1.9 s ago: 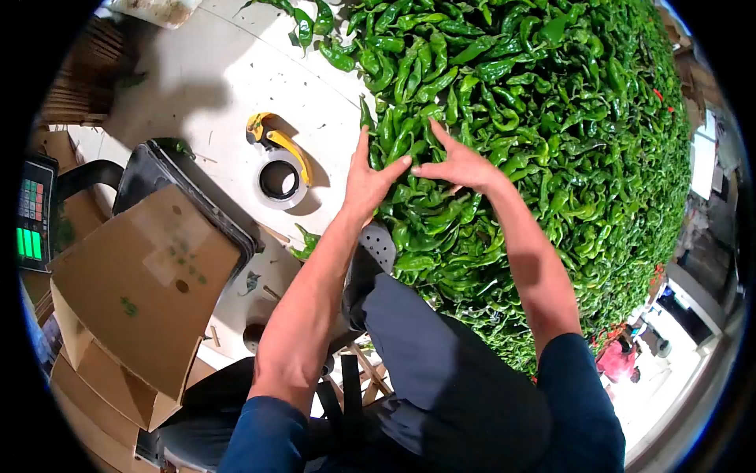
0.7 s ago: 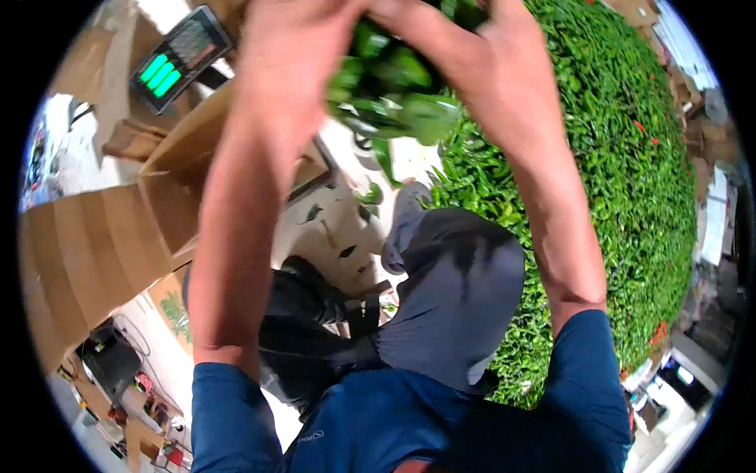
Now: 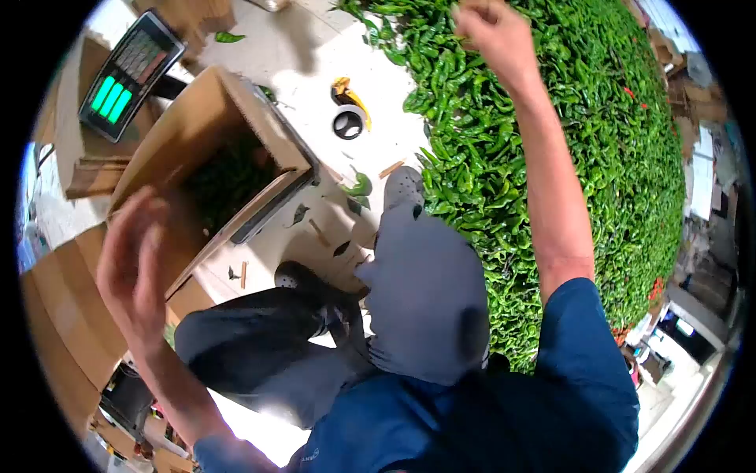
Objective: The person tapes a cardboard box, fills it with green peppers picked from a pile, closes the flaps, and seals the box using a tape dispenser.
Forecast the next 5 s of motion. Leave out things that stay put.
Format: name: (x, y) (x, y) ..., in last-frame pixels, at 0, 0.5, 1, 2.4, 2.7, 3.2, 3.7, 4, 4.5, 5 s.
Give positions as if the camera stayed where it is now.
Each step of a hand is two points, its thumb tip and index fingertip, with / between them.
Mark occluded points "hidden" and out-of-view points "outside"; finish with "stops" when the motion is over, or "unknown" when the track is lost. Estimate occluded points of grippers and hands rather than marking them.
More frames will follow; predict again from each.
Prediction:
green pepper: (359, 184) (359, 184) (359, 184) (359, 184) (359, 184) (359, 184) (359, 184) (317, 254) (371, 216) (425, 183)
left hand: (154, 231)/(147, 196) (414, 139)/(403, 123) (423, 99)/(413, 86) (112, 236)/(99, 211) (395, 152)/(390, 140) (338, 196)/(330, 194) (339, 201)/(331, 199) (332, 260)/(312, 256) (385, 216)/(378, 212) (435, 182)/(413, 165)
right hand: (456, 14)/(458, 9) (423, 106)/(464, 95) (432, 99)/(466, 93) (174, 195)/(170, 157) (432, 89)/(435, 86) (416, 139)/(417, 135) (449, 162)/(454, 151) (438, 171)/(447, 148) (433, 152)/(452, 126) (449, 174)/(449, 167)

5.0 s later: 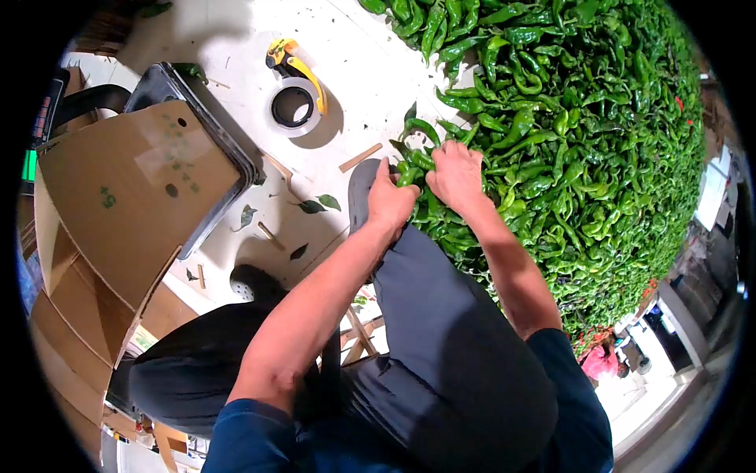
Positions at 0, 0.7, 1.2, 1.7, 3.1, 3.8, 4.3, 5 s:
bunch of green peppers: (423, 160) (431, 146) (423, 153) (437, 184) (438, 185) (503, 219) hidden (96, 347)
curved green pepper: hidden hidden hidden (398, 157) (406, 137) stops
left hand: (413, 187)/(387, 157) (423, 184)/(400, 150) (435, 184)/(422, 151) (437, 215)/(431, 161) (446, 193)/(423, 176) (537, 225)/(525, 177) unknown
right hand: (436, 172)/(438, 161) (442, 126)/(450, 92) (427, 169)/(423, 139) (446, 205)/(427, 151) (433, 203)/(444, 173) (512, 229)/(536, 166) unknown

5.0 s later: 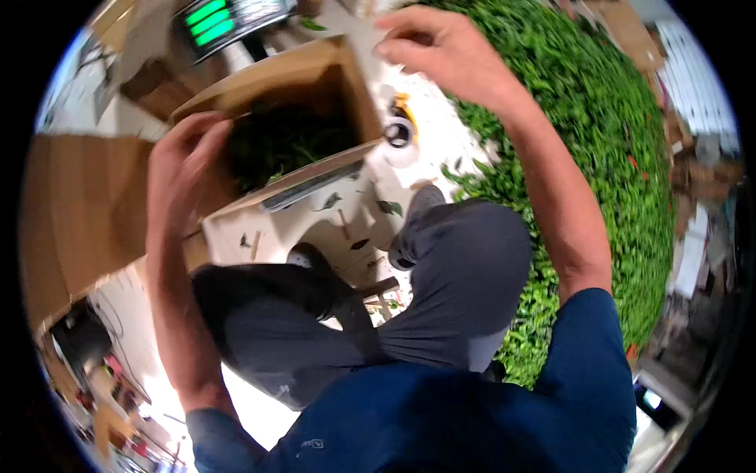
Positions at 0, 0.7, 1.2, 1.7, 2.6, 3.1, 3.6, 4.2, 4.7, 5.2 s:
curved green pepper: (455, 176) (447, 167) (463, 190) (464, 200) hidden hidden hidden hidden hidden hidden
bunch of green peppers: hidden hidden hidden hidden (530, 187) (523, 197) (513, 196) (502, 205) (497, 215) (500, 221)
left hand: (226, 129)/(224, 123) (389, 222)/(385, 220) (437, 195)/(433, 194) (453, 185)/(451, 183) (523, 181)/(506, 156) (513, 206)/(509, 181) (519, 197)/(506, 193) (512, 191)/(494, 191) (511, 188)/(502, 199) (515, 202)/(514, 203)
right hand: (383, 59)/(381, 31) (449, 178)/(451, 169) (477, 190)/(470, 179) (476, 198)/(472, 192) (530, 202)/(562, 199) (520, 209)/(549, 200) (516, 210)/(539, 197) (507, 212)/(528, 193) (507, 215)/(526, 191) (510, 220)/(529, 199)

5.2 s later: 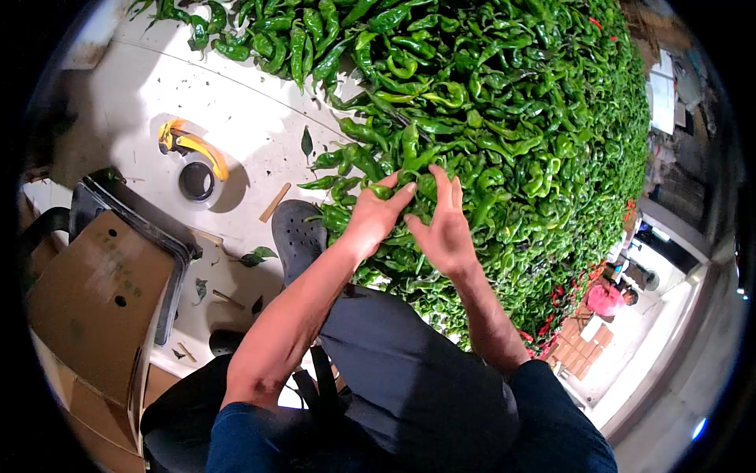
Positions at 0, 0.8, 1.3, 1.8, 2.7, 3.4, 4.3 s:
bunch of green peppers: (413, 180) hidden (110, 271) (110, 271) hidden hidden hidden

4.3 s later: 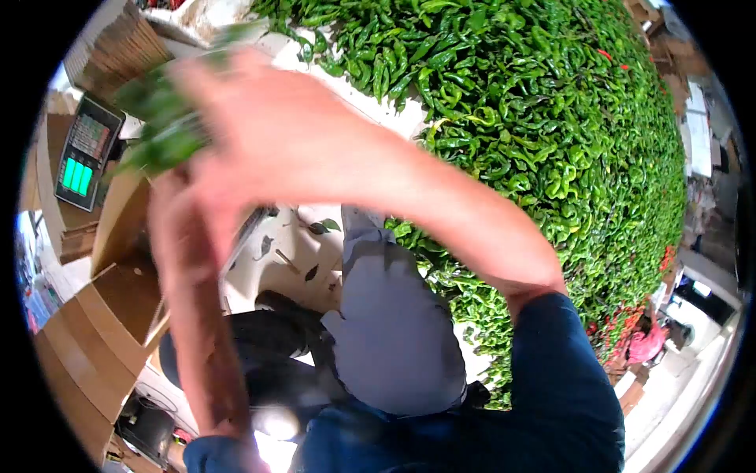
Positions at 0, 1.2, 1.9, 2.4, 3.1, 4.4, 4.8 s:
bunch of green peppers: (165, 116) (172, 237) hidden hidden hidden hidden hidden
yellowish green pepper: (433, 128) (408, 145) (474, 223) (485, 353) hidden hidden hidden
bunch of green peppers: hidden hidden hidden hidden hidden (453, 234) (471, 233)
left hand: (202, 188)/(203, 146) (160, 225)/(151, 198) (181, 223)/(174, 198) (292, 270)/(298, 251) (297, 248)/(309, 224) (464, 219)/(463, 167) (487, 209)/(472, 175)
right hand: (205, 184)/(198, 98) (404, 165)/(410, 162) (457, 259)/(477, 250) (475, 360)/(482, 360) (449, 389)/(460, 385) (456, 266)/(469, 262) (488, 250)/(465, 238)

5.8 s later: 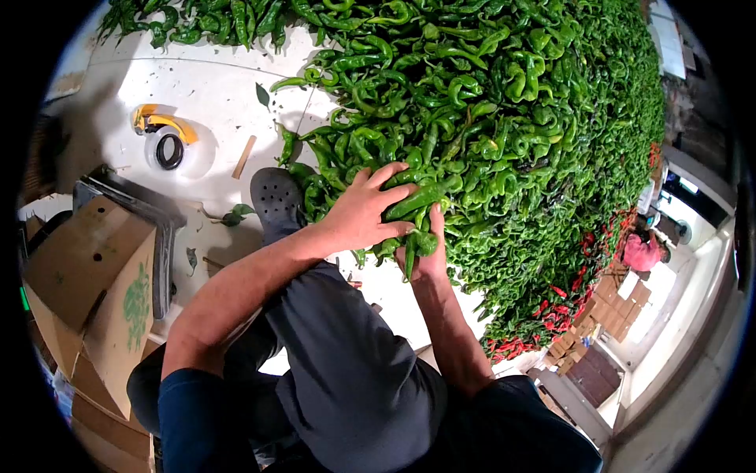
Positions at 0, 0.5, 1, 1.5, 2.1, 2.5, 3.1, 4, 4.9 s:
bunch of green peppers: (411, 210) (428, 186) (321, 156) hidden (87, 324) (94, 330) stops
curved green pepper: hidden hidden hidden hidden (160, 225) (160, 225) (160, 225) (178, 155) hidden
green pepper: hidden hidden hidden hidden hidden hidden (184, 77) (184, 77) (211, 91)
left hand: (408, 230)/(418, 189) (430, 250)/(461, 208) unknown
right hand: (438, 205)/(410, 192) (474, 223)/(439, 194) (553, 419)/(414, 264) unknown

